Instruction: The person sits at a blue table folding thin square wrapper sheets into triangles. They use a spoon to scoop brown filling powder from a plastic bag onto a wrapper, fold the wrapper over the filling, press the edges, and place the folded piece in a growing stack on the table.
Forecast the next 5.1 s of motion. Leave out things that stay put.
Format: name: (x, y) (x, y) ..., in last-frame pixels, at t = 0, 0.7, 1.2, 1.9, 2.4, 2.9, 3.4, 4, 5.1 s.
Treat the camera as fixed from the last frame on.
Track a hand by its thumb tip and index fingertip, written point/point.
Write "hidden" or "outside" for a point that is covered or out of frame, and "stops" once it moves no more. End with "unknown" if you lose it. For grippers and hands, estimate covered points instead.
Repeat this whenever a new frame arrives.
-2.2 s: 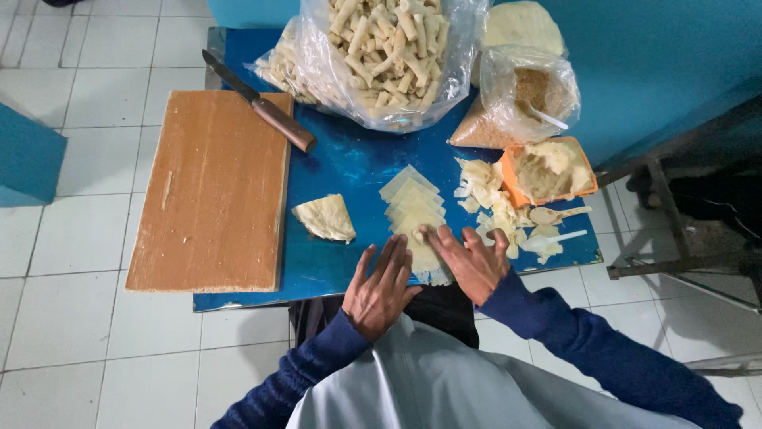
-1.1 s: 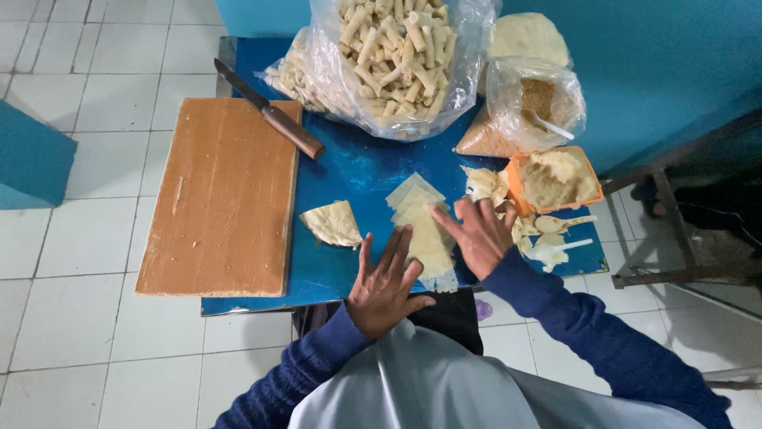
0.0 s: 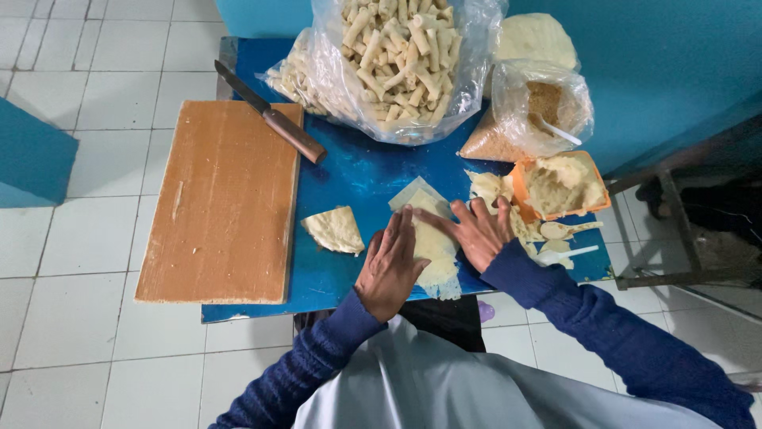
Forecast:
white plastic spoon: (556, 131) (556, 131) (556, 131) (556, 131) (556, 131) (556, 131) (560, 112) (566, 113) (448, 267)
left hand: (425, 265)/(413, 218) (434, 264)/(414, 228) (434, 262)/(412, 225) (418, 271)/(406, 227) (403, 262)/(401, 242) (407, 263)/(401, 257) (408, 267)/(408, 263) (403, 261)/(402, 247) (405, 271)/(400, 251)
right hand: (464, 222)/(419, 211) (450, 204)/(409, 182) (444, 199)/(406, 175) (464, 224)/(427, 200) (587, 238)/(576, 229) (596, 204)/(590, 191) (569, 109)/(571, 109) (591, 122)/(590, 115) (492, 280)/(481, 267)

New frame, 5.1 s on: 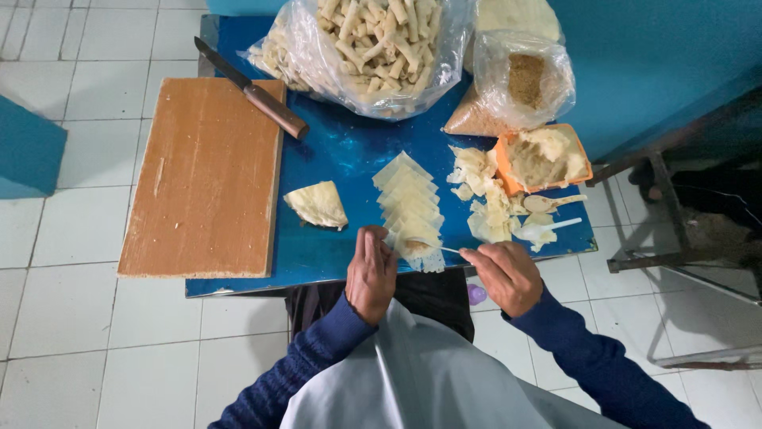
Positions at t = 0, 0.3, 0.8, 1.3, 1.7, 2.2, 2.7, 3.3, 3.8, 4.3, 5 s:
white plastic spoon: (435, 248) (437, 248) (540, 128) (539, 102) stops
thin pale wrapper sheet: (420, 253) (420, 253) (420, 253) (420, 253) (420, 253) (418, 250) (418, 249) (420, 237) stops
left hand: (392, 254)/(386, 233) (397, 253)/(389, 227) (394, 245)/(387, 220) (398, 249)/(387, 219) (397, 250)/(388, 219) (402, 251)/(397, 222) (417, 273)/(411, 239) (407, 240)/(413, 236) (413, 262)/(414, 256) (409, 238)/(407, 237) (408, 238)/(406, 237)
right hand: (478, 260)/(467, 247) (486, 265)/(471, 254) (583, 166)/(579, 153) (468, 239)/(456, 231) (448, 247)/(448, 244) (449, 252)/(441, 232) (437, 250)/(439, 245) (431, 242)/(423, 233) (432, 251)/(421, 238) (426, 246)/(419, 238) (422, 246)/(422, 234)

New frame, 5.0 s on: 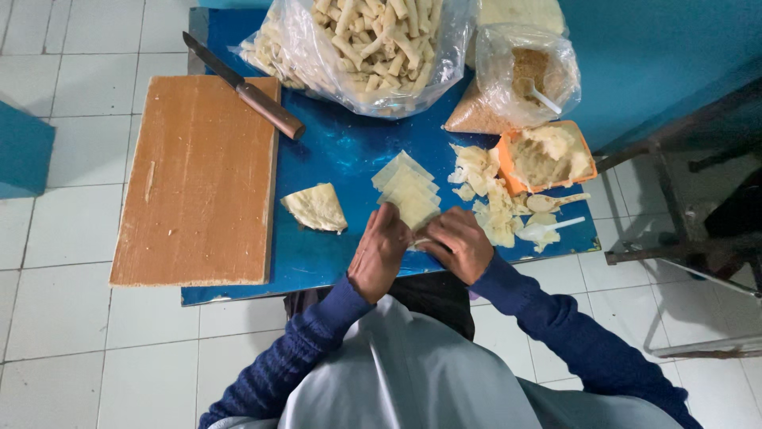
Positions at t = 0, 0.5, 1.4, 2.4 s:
thin pale wrapper sheet: (416, 241) (408, 229) (414, 210) hidden
left hand: (408, 238)/(406, 238) (401, 250)/(405, 225) (411, 269)/(419, 237) (410, 267)/(410, 237)
right hand: (422, 247)/(421, 234) (434, 248)/(420, 228) (416, 214)/(406, 177) (539, 90)/(542, 88)

